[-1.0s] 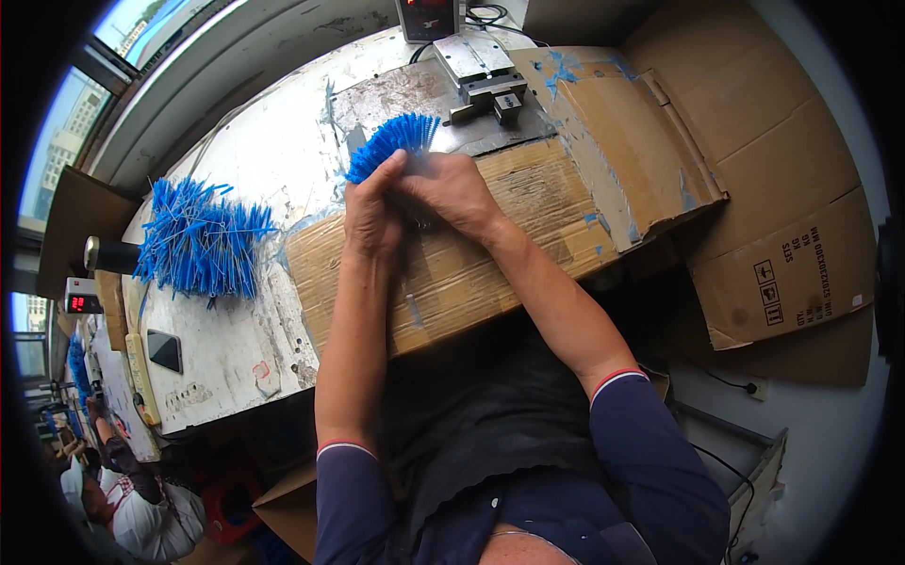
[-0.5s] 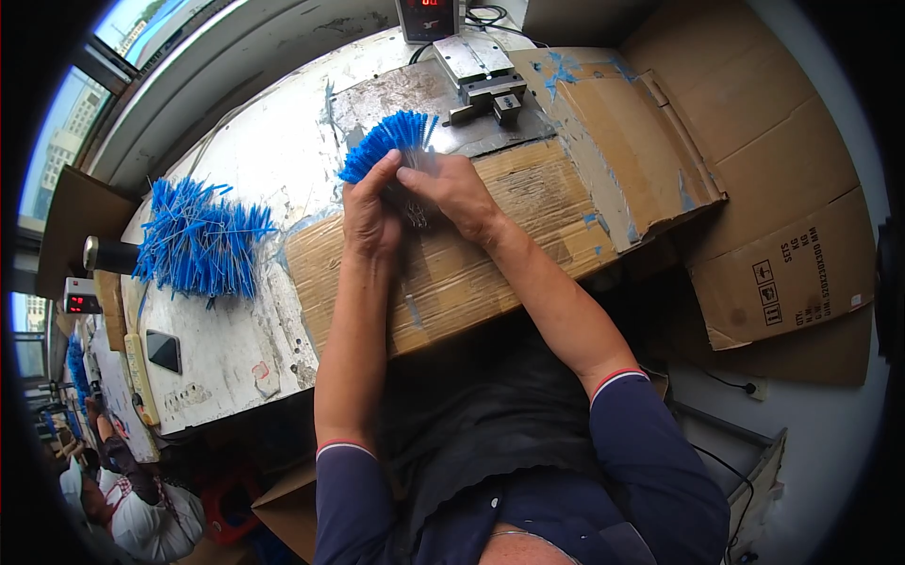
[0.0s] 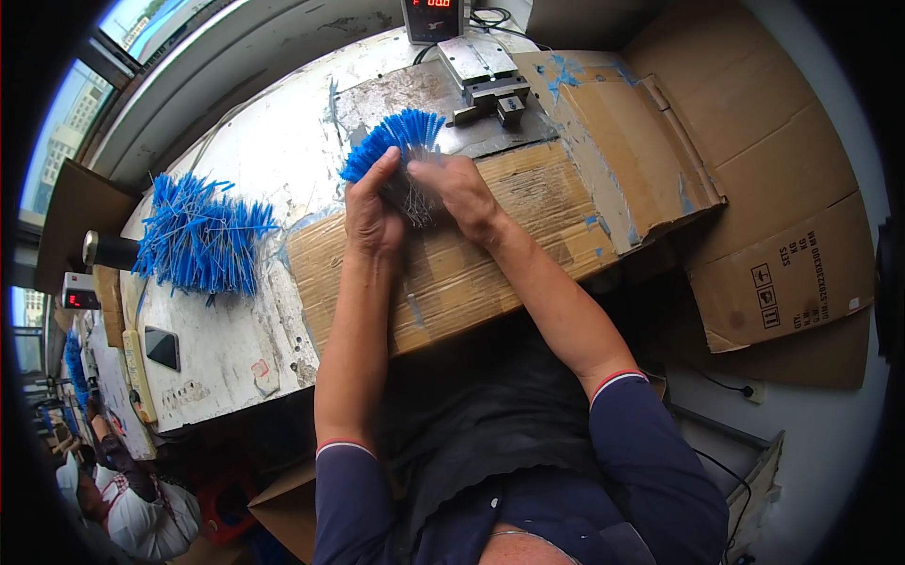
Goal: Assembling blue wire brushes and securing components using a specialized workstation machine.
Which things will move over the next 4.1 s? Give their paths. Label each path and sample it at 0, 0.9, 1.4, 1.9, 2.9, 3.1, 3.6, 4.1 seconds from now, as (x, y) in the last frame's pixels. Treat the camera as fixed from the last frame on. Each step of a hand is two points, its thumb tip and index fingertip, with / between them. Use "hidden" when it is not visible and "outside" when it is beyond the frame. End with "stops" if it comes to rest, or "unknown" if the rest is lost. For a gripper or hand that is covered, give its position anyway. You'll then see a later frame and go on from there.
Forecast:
left hand: (390, 152)/(395, 140) (415, 146)/(408, 128) (418, 142)/(411, 125) (418, 143)/(411, 124) (415, 157)/(404, 145) (407, 153)/(399, 141) (396, 153)/(390, 137) (392, 152)/(391, 138)
right hand: (415, 164)/(395, 173) (426, 149)/(413, 154) (430, 145)/(415, 149) (431, 145)/(419, 149) (411, 168)/(410, 179) (408, 172)/(402, 179) (419, 162)/(401, 166) (414, 155)/(403, 164)

